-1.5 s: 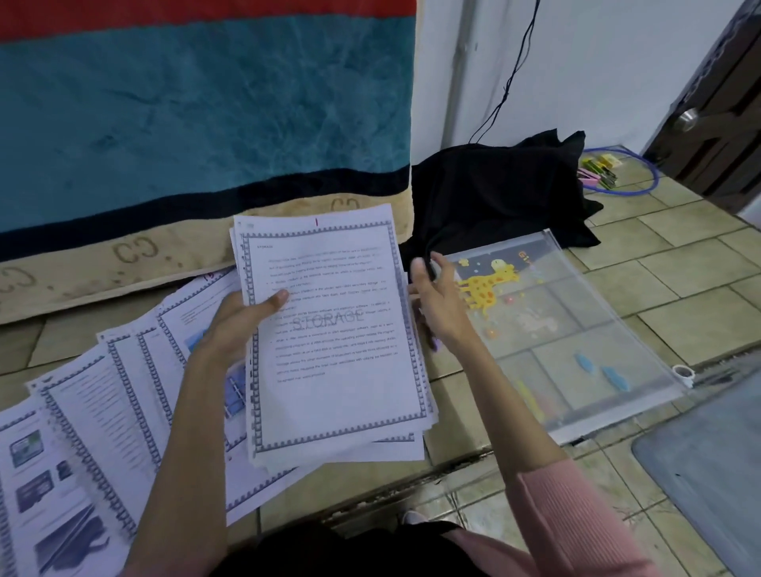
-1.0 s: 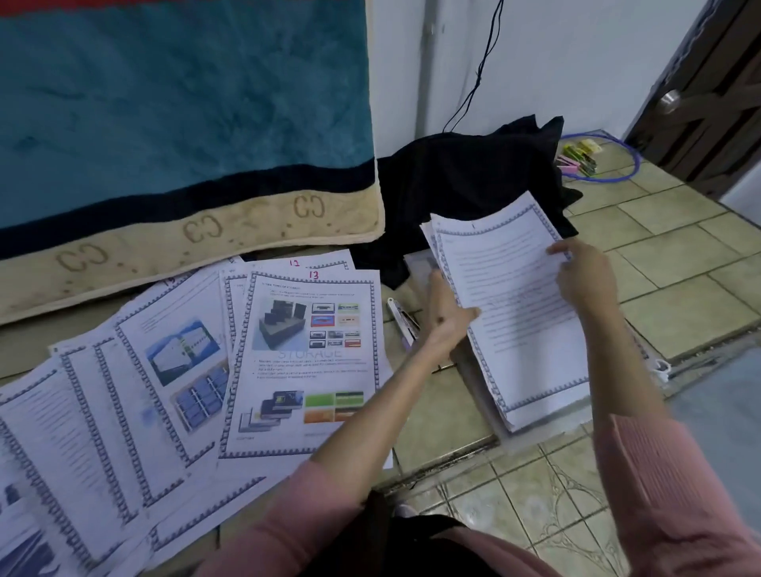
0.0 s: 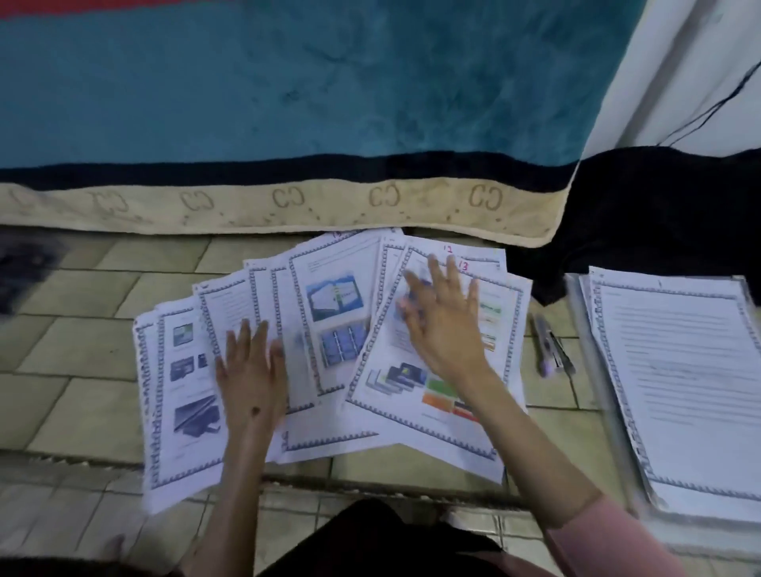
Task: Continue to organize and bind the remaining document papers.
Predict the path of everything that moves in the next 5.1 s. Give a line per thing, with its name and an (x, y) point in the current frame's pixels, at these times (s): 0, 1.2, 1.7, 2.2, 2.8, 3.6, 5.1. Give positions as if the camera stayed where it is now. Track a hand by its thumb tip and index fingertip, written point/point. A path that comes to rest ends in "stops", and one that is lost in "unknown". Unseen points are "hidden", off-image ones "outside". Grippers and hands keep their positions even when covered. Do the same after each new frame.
page 8 with memory card pictures: (190, 393) (153, 380) (100, 360) (64, 384) (76, 376) outside outside
mostly blank page numbered 10: (146, 404) (120, 362) (172, 344) (141, 383) (179, 376) (125, 393) (125, 393)
text page numbered 11: (232, 345) (235, 341) (226, 346) (221, 353) (232, 361) (233, 355) (271, 318)
page 14 with flash drive pictures: hidden hidden hidden hidden outside (45, 366) (110, 364)
left hand: (275, 341)/(259, 320) (149, 359)/(153, 362) (204, 320)/(221, 314) (166, 356)/(172, 353) (141, 361)/(147, 344) (246, 318)/(256, 326) (190, 347)/(193, 342)
right hand: (404, 294)/(407, 267) (200, 385)/(222, 342) (190, 311)/(221, 280) (158, 331)/(206, 306) (247, 320)/(233, 317) (268, 302)/(260, 306) (341, 305)/(338, 316)

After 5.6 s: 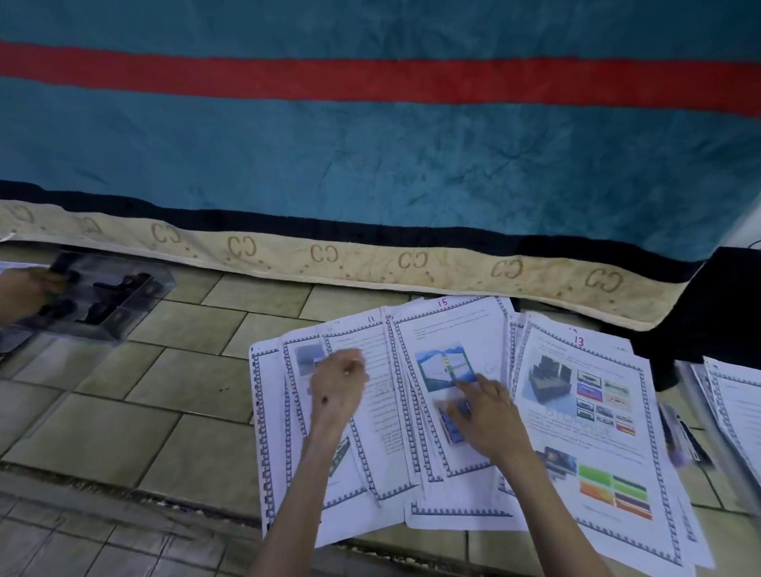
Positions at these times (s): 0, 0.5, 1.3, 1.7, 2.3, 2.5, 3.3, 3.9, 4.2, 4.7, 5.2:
text page numbered 6: hidden (414, 378) (374, 381) (343, 386) (368, 349) (486, 364) (736, 471) (728, 467) stops
text page numbered 11: (375, 404) (391, 394) stops
page 12 with blue highlights: (565, 327) (565, 327) (565, 327) (565, 327) hidden hidden (505, 352) (538, 407) (576, 412) (572, 415) (607, 419)
page 13 with colourful pictures: (585, 431) (585, 431) (585, 431) (585, 431) (585, 431) (585, 431) (582, 429) (637, 418) (629, 424) (611, 411) (630, 420)
page 15 with blue pictures: (454, 387) (466, 378) (458, 381) (452, 389) (472, 386) (472, 386) (472, 386) (472, 386) (472, 386) (473, 389) (505, 384)
left hand: (358, 363)/(371, 363) (428, 381)/(425, 387) (348, 384)/(351, 379) (298, 397)/(289, 386) (312, 362)/(314, 348) (423, 368)/(424, 352) (534, 393)/(511, 384) (499, 366)/(511, 380) (508, 345)/(538, 377) (429, 388)/(396, 375) (450, 363)/(455, 349)
right hand: (445, 402)/(452, 377) (443, 394)/(449, 365) (442, 394)/(424, 369) (418, 388)/(414, 373) (469, 321)/(431, 352) (529, 343)/(519, 338) (725, 402)/(742, 390) (639, 385)/(633, 341) (556, 382)/(567, 342) (581, 388)/(554, 361) (624, 386)/(592, 355)

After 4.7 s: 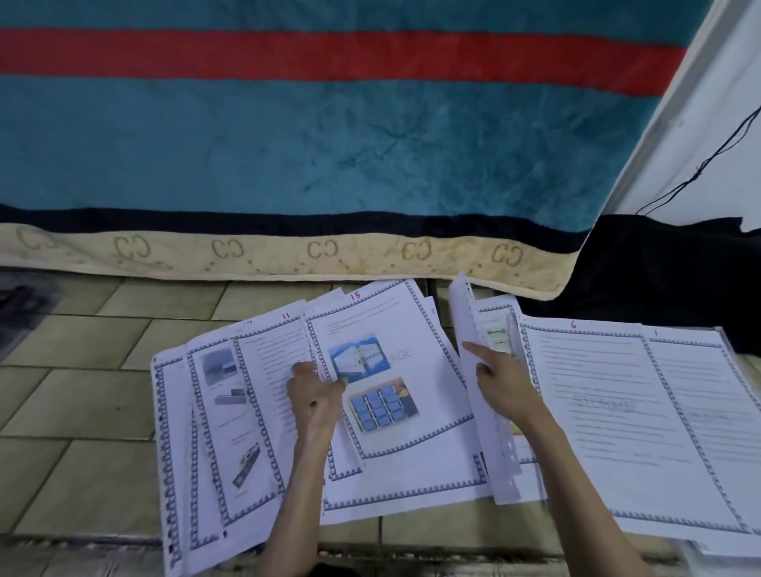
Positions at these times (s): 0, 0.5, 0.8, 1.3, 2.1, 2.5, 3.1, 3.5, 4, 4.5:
page 9 with monitor picture: hidden (321, 339) (321, 339) (321, 339) (383, 381) (422, 374) (418, 374) (407, 374) (390, 378) (359, 379)
text page numbered 11: (276, 399) (276, 399) (276, 399) (276, 399) (276, 399) (276, 399) (309, 393) (279, 402) (267, 393) (267, 393)
page 12 with blue highlights: (482, 387) (512, 387) (523, 386) (493, 384) (449, 352) (455, 311) (451, 310) (440, 311) hidden hidden
page 13 with colourful pictures: (505, 381) (522, 386) (536, 392) (513, 353) (490, 381) stops
page 15 with blue pictures: (380, 375) (398, 369) (387, 393) (459, 391) (442, 364) (445, 318) (439, 318) (425, 318) hidden hidden
left hand: (344, 378)/(313, 369) (358, 351)/(362, 337) (343, 358)/(349, 340) (438, 357)/(453, 364) (341, 345)/(333, 344) (410, 346)/(419, 340) (345, 394)/(320, 352) (313, 385)/(300, 353) (351, 327)/(388, 345) (343, 365)/(361, 362)
right hand: (486, 361)/(464, 337) (523, 355)/(497, 328) (535, 349)/(507, 324) (469, 336)/(467, 331) (438, 372)/(436, 379) (444, 329)/(436, 354) (438, 365)/(432, 362) (423, 365)/(418, 358) (407, 343)/(399, 353) (327, 468)/(350, 367)

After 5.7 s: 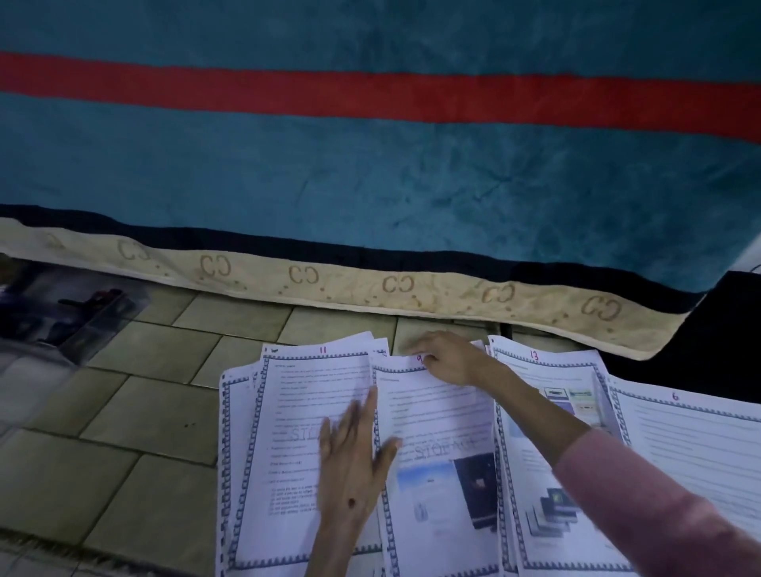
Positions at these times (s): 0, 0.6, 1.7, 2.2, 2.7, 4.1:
text page numbered 6: (696, 452) (696, 452) (696, 452) (696, 452) outside outside
text page numbered 7: (404, 363) (416, 376) (576, 239) (623, 469) (533, 462) (677, 500)
page 9 with monitor picture: (438, 464) (449, 484) stops
text page numbered 11: (307, 446) (307, 446) (307, 446) (307, 446) (307, 446) (348, 438)
left hand: (398, 432)/(371, 383) (408, 443)/(397, 421) (437, 412)/(410, 378) (552, 416)/(560, 395) (484, 424)/(487, 408) (333, 409)/(326, 392)
right hand: (428, 356)/(405, 350) (427, 365)/(416, 345) (654, 130)/(621, 133) (672, 303)/(655, 281) (669, 482)/(681, 434) (441, 426)/(431, 404)

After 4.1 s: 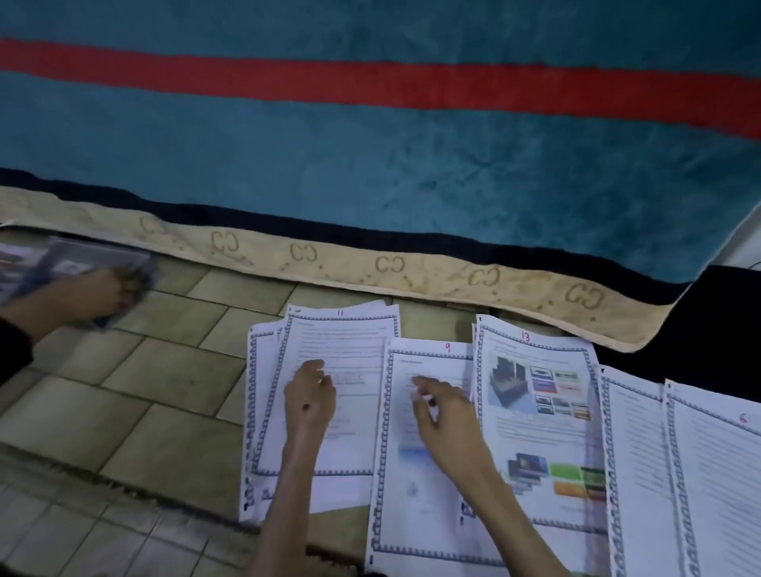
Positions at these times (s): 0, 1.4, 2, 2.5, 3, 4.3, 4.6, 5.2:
text page numbered 7: (639, 470) (639, 470) (639, 470) (639, 470) (639, 470) outside (698, 406) (614, 412)
page 8 with memory card pictures: hidden (319, 422) (350, 411) (322, 404) (295, 359) (630, 462) (611, 478) (572, 462)
text page numbered 11: (333, 399) (381, 389) (405, 383) (383, 391) stops
page 14 with flash drive pictures: hidden (343, 364) (401, 378) (349, 347) (353, 339) stops
left hand: (322, 373)/(317, 360) (300, 373)/(293, 378) (302, 379)/(302, 377) (295, 351)/(300, 353) (261, 283)/(274, 276) (562, 371)/(576, 375) (570, 383)/(566, 394) (535, 367)/(570, 414)
right hand: (416, 392)/(410, 373) (333, 401)/(379, 409) (420, 382)/(419, 376) (328, 424)/(336, 385) (362, 403)/(350, 379) outside (676, 449)/(684, 395) (566, 427)/(611, 403)

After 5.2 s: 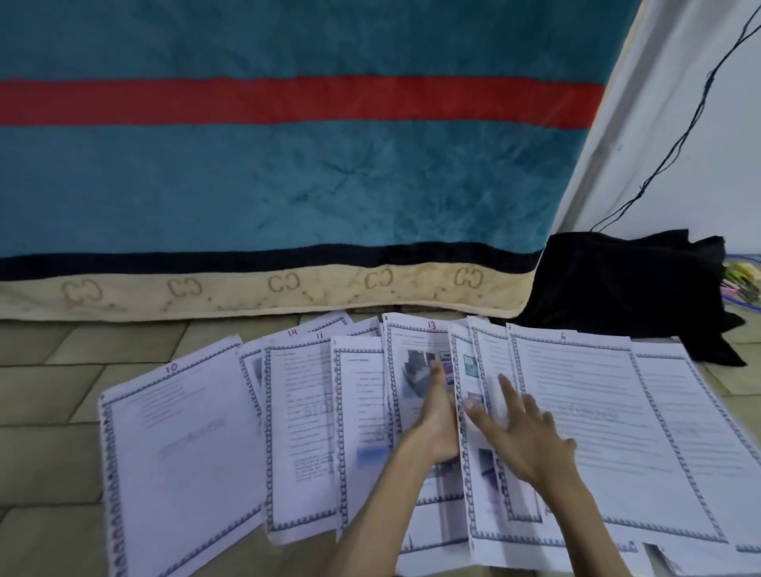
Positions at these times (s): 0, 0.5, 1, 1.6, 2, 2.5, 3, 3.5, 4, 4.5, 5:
text page numbered 7: (499, 381) (504, 422) (504, 422) (504, 422) (504, 422) (504, 422) (509, 376) (594, 406) (521, 394) (522, 366) (530, 439)
page 8 with memory card pictures: (478, 434) (467, 407) (475, 424) (475, 424) (475, 424) (475, 424) (475, 424) (475, 424) (502, 441) (545, 443) (509, 450)
page 9 with monitor picture: (360, 428) (360, 428) (328, 445) (250, 414) (295, 427) (308, 413) (375, 378) (374, 390) (358, 419) (410, 424) (437, 437)
mostly blank page numbered 10: (184, 452) (184, 452) (184, 452) (184, 452) (171, 457) (160, 483) (248, 452) stops
left hand: (435, 355)/(474, 389) (324, 369)/(298, 355) (278, 392)/(264, 390) (177, 366)/(177, 360) (156, 449)/(140, 469) (193, 375)/(201, 394) (329, 362)/(324, 343) (336, 368)/(332, 353) (322, 395)/(319, 380) (375, 397)/(378, 381) (439, 406)/(424, 388)
right hand: (467, 404)/(502, 371) (440, 399)/(460, 361) (380, 440)/(384, 392) (317, 394)/(324, 376) (350, 408)/(345, 402) (362, 394)/(363, 380) (476, 425)/(518, 385) (617, 403)/(603, 402) (461, 435)/(504, 426) (534, 410)/(557, 424) (527, 398)/(511, 417)

